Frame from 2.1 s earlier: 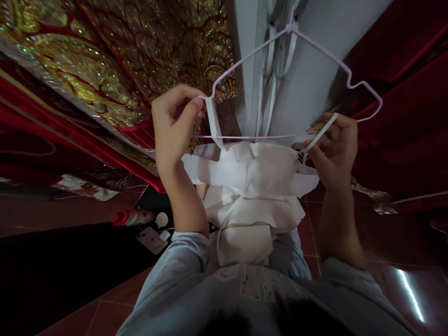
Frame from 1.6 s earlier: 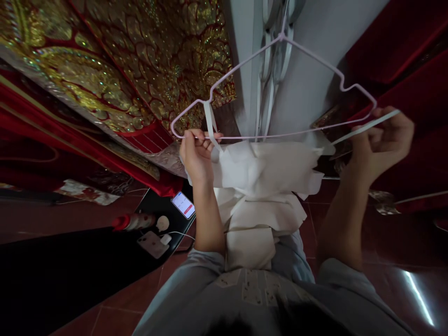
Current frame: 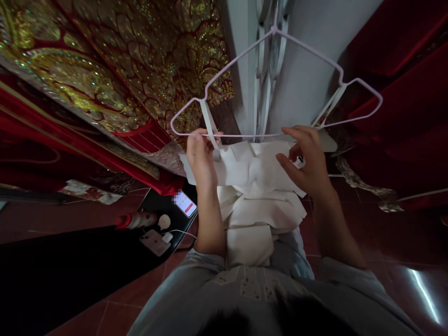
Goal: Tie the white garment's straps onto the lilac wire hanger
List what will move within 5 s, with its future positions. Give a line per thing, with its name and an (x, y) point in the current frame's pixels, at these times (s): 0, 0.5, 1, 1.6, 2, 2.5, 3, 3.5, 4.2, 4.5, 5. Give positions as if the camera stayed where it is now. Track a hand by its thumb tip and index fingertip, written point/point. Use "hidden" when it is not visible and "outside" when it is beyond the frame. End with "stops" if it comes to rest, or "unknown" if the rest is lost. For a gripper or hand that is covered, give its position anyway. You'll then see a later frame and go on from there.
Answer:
left hand: (199, 124)/(207, 138) (147, 114)/(166, 113) (182, 124)/(199, 141) (182, 124)/(197, 145) (194, 129)/(207, 138) (158, 126)/(158, 118) (169, 101)/(177, 114) (171, 116)/(190, 138) (178, 119)/(195, 143) (211, 131)/(221, 144) (149, 128)/(154, 115)
right hand: (275, 158)/(278, 133) (279, 152)/(277, 134) (298, 144)/(313, 119) (370, 108)/(385, 83) (298, 140)/(297, 129) (303, 137)/(313, 116) (297, 142)/(302, 123) (357, 109)/(377, 98) (313, 129)/(320, 108) (271, 158)/(272, 136) (273, 153)/(271, 132)

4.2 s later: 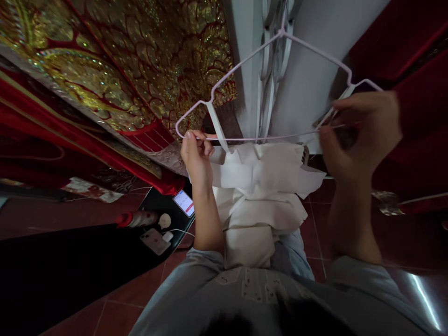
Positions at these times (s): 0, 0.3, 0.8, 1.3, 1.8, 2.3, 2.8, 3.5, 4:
lilac wire hanger: (280, 96) (279, 96) (276, 96) (265, 95) (267, 96) (276, 97) (282, 95) (276, 95) (272, 93)
left hand: (182, 119)/(198, 143) (214, 131)/(224, 144) (153, 128)/(158, 115) (190, 123)/(205, 140) (192, 124)/(204, 142) (207, 139)/(210, 137) (159, 110)/(154, 109) (205, 110)/(198, 108) (160, 113)/(191, 140)
right hand: (315, 131)/(323, 110) (273, 159)/(274, 137) (275, 154)/(273, 133) (305, 134)/(315, 125) (370, 113)/(387, 86) (308, 137)/(297, 134) (305, 137)/(310, 128) (290, 144)/(296, 140) (354, 126)/(371, 118)

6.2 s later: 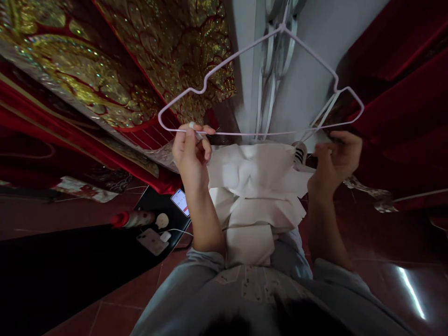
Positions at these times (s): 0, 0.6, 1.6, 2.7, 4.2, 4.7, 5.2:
lilac wire hanger: (272, 91) (274, 93) (283, 92) (278, 93) (278, 93) (280, 93) (273, 91)
left hand: (185, 113)/(195, 133) (190, 117)/(197, 135) (172, 134)/(178, 129) (199, 111)/(191, 119) (216, 137)/(220, 150) (137, 124)/(159, 117) (191, 123)/(199, 138)
right hand: (316, 144)/(324, 137) (368, 121)/(381, 88) (305, 143)/(304, 131) (295, 147)/(291, 138) (277, 158)/(277, 138) (284, 159)/(284, 135) (306, 133)/(327, 113)

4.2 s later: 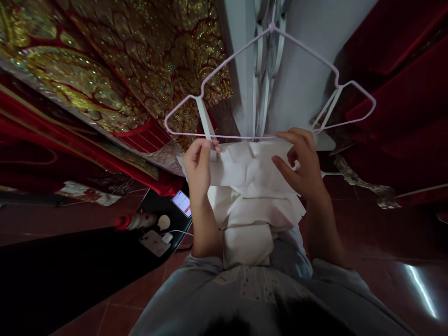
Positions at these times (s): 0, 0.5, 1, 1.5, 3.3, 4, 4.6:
lilac wire hanger: (270, 93) (272, 93) (264, 92) (260, 94) (276, 93) (267, 93) (270, 92)
left hand: (209, 140)/(215, 152) (133, 130)/(154, 122) (184, 127)/(193, 141) (178, 125)/(191, 141) (178, 109)/(166, 107) (168, 107)/(175, 123) (215, 128)/(218, 142)
right hand: (272, 157)/(272, 138) (280, 159)/(278, 135) (300, 132)/(321, 111) (310, 128)/(316, 100) (301, 138)/(294, 123) (312, 106)/(336, 93) (268, 157)/(267, 134)

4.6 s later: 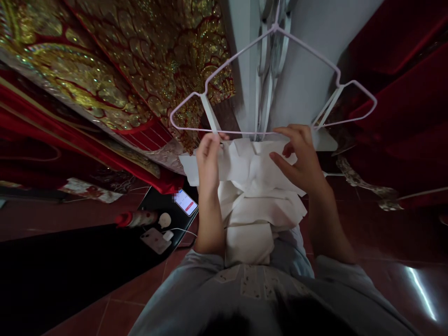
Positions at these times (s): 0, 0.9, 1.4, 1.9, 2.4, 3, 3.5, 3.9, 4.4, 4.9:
left hand: (217, 126)/(220, 140) (181, 119)/(202, 139) (181, 123)/(201, 142) (187, 124)/(204, 142) (165, 141)/(163, 135) (180, 96)/(188, 119) (167, 98)/(188, 119) (165, 115)/(185, 144) (154, 101)/(172, 137) (154, 107)/(181, 137)
right hand: (270, 156)/(270, 133) (309, 143)/(321, 118) (366, 105)/(361, 80) (377, 136)/(389, 120) (294, 153)/(316, 116) (288, 149)/(303, 118) (293, 142)/(311, 114) (358, 125)/(386, 109) (341, 88)/(328, 91) (313, 119)/(298, 114)

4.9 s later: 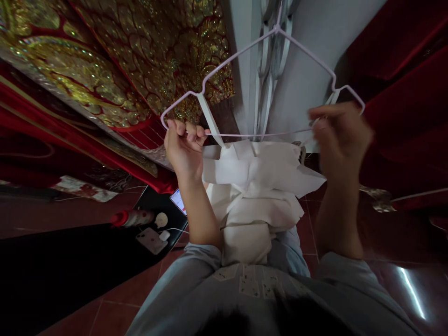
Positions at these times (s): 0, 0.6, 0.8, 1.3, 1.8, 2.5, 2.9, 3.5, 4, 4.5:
lilac wire hanger: (269, 92) (269, 93) (266, 92) (268, 92) (262, 91) (262, 92) (265, 91) (280, 92) (282, 93) (269, 92)
left hand: (153, 105)/(180, 136) (228, 142)/(221, 141) (226, 141)/(216, 141) (186, 134)/(215, 139) (173, 126)/(193, 126) (190, 124)/(203, 137) (195, 116)/(205, 137) (171, 136)/(175, 135) (207, 110)/(198, 112) (177, 116)/(192, 136)
right hand: (312, 121)/(297, 116) (266, 150)/(266, 134) (265, 152)/(264, 135) (272, 151)/(270, 136) (265, 157)/(263, 137) (305, 128)/(301, 126) (367, 144)/(363, 122) (284, 144)/(299, 117) (283, 147)/(296, 120) (352, 130)/(355, 122)

